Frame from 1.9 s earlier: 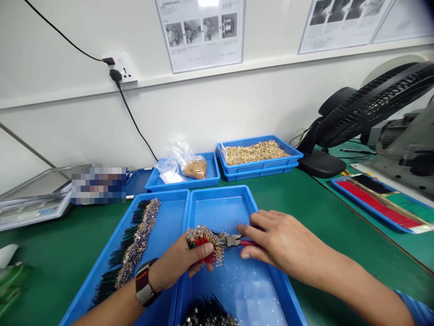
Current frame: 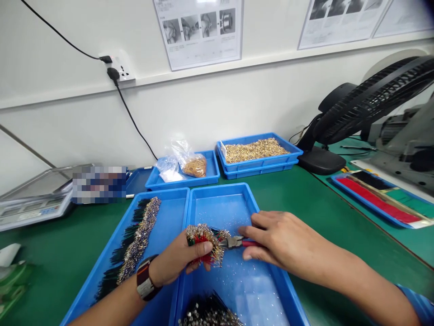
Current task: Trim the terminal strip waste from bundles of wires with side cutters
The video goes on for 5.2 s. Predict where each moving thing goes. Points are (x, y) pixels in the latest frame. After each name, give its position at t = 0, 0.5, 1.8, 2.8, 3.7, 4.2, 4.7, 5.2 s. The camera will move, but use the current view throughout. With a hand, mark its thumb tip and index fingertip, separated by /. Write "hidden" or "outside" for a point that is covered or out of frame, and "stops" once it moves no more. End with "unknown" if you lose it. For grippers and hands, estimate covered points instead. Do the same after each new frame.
left hand: (215, 242)/(214, 253) (216, 252)/(214, 260) (216, 233)/(212, 249) (216, 233)/(214, 248) (218, 240)/(216, 253) (216, 233)/(214, 245) (215, 234)/(214, 245) (217, 237)/(217, 250)
right hand: (241, 256)/(246, 242) (240, 261)/(244, 245) (238, 257)/(248, 246) (239, 253)/(246, 240) (239, 249)/(245, 236) (238, 248)/(240, 230) (237, 250)/(238, 230) (238, 257)/(248, 246)

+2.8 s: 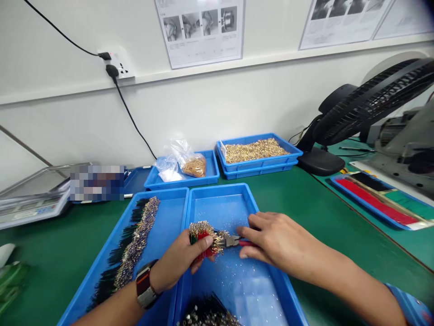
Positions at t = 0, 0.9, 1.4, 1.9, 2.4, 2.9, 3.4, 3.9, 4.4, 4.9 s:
red and green wire bundle with metal terminals: (205, 240) (208, 245) (205, 240) (205, 242) (206, 245) (205, 249) (205, 252) stops
left hand: (217, 235)/(214, 249) (219, 242)/(217, 255) (216, 234)/(215, 246) (216, 235)/(214, 247) (217, 239)/(217, 251) (218, 244)/(217, 254) (215, 252)/(214, 262) (220, 246)/(218, 255) (220, 253)/(217, 260) (218, 252)/(215, 254)
right hand: (240, 254)/(247, 241) (240, 251)/(246, 238) (239, 250)/(241, 231) (238, 252)/(238, 231) (239, 259)/(249, 248) (240, 252)/(247, 242) (239, 258)/(240, 243) (240, 256)/(246, 242) (239, 258)/(244, 243) (241, 261)/(246, 247)

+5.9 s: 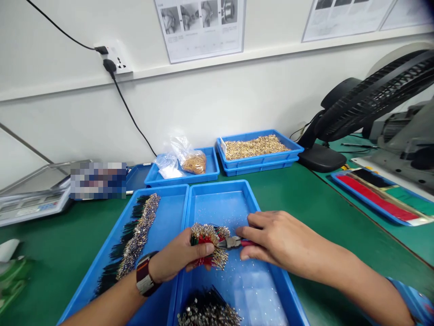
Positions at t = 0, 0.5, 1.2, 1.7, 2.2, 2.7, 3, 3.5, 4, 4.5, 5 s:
red and green wire bundle with metal terminals: (206, 246) (206, 245) (205, 244) (206, 242) (204, 243) (206, 245) (204, 253) (204, 255) (206, 247) (207, 250) (206, 245)
left hand: (218, 244)/(217, 249) (218, 244)/(217, 254) (218, 237)/(215, 249) (218, 236)/(215, 248) (215, 240)/(214, 250) (218, 242)/(215, 251) (215, 256)/(214, 258) (215, 258)/(215, 259) (216, 248)/(215, 248) (217, 245)/(213, 258) (217, 242)/(216, 249)
right hand: (239, 255)/(247, 243) (237, 248)/(241, 230) (238, 248)/(244, 234) (239, 254)/(248, 243) (238, 250)/(243, 235) (240, 258)/(250, 247) (239, 256)/(243, 241) (240, 263)/(246, 249) (240, 253)/(244, 237) (238, 255)/(246, 242) (239, 249)/(245, 236)

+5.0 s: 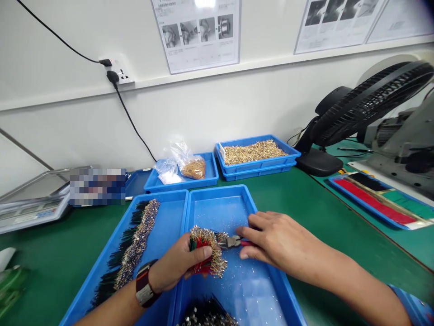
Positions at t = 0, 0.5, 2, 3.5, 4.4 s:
red-handled side cutters: (236, 241) (235, 245) (236, 250) (235, 246) (236, 246)
left hand: (216, 248)/(215, 256) (215, 251)/(215, 262) (216, 250)/(212, 254) (214, 258)/(216, 253) (215, 254)/(216, 253)
right hand: (238, 255)/(245, 242) (238, 260)/(243, 245) (239, 264)/(248, 251) (238, 261)/(244, 246) (239, 261)/(247, 248)

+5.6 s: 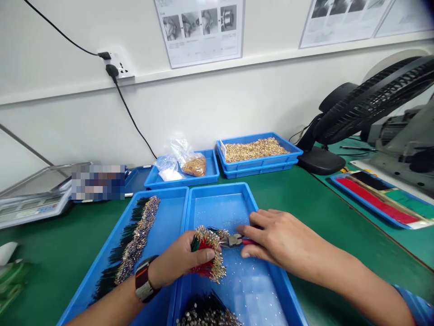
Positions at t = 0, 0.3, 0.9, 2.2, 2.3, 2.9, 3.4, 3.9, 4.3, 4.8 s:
red-handled side cutters: (237, 240) (236, 243) (238, 240) (235, 249) (237, 250) (237, 241) (236, 247) (237, 241) (236, 246) (237, 247)
left hand: (219, 253)/(220, 251) (215, 249)/(212, 256) (215, 249)/(214, 252) (213, 257)/(213, 260) (215, 254)/(211, 262) (217, 258)/(216, 258) (218, 241)/(215, 252) (216, 251)/(215, 252) (217, 246)/(216, 250) (210, 259)/(213, 257)
right hand: (240, 253)/(244, 239) (239, 257)/(246, 244) (240, 253)/(243, 238) (240, 265)/(242, 248) (241, 264)/(250, 252) (239, 256)/(243, 239) (239, 261)/(250, 250) (239, 256)/(242, 240) (240, 262)/(249, 250) (240, 262)/(241, 245)

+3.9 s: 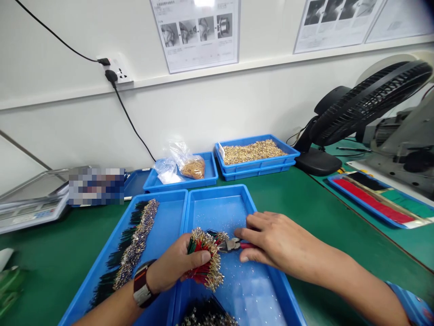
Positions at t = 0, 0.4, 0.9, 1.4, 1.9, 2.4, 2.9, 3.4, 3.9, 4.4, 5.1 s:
red-handled side cutters: (235, 244) (235, 248) (235, 250) (235, 252) (235, 261) (235, 255) (234, 246) (234, 253) stops
red and green wire bundle with metal terminals: (203, 258) (204, 254) (200, 263) (202, 261) (202, 274) (204, 264) (205, 263) (206, 257) (202, 267) (206, 264) (205, 268)
left hand: (214, 254)/(214, 255) (216, 249)/(215, 253) (208, 262)/(212, 260) (213, 259)/(213, 261) (212, 277)/(213, 273) (218, 262)/(218, 264) (219, 263)/(220, 258) (218, 251)/(215, 256) (212, 268)/(217, 262) (216, 262)/(219, 263) (216, 268)/(224, 261)
right hand: (238, 259)/(241, 242) (239, 264)/(248, 252) (239, 265)/(240, 248) (240, 269)/(248, 254) (239, 279)/(245, 259) (240, 270)/(250, 259) (238, 261)/(243, 245) (239, 266)/(249, 255) (239, 266)/(243, 250) (239, 265)/(249, 252) (238, 268)/(242, 250)

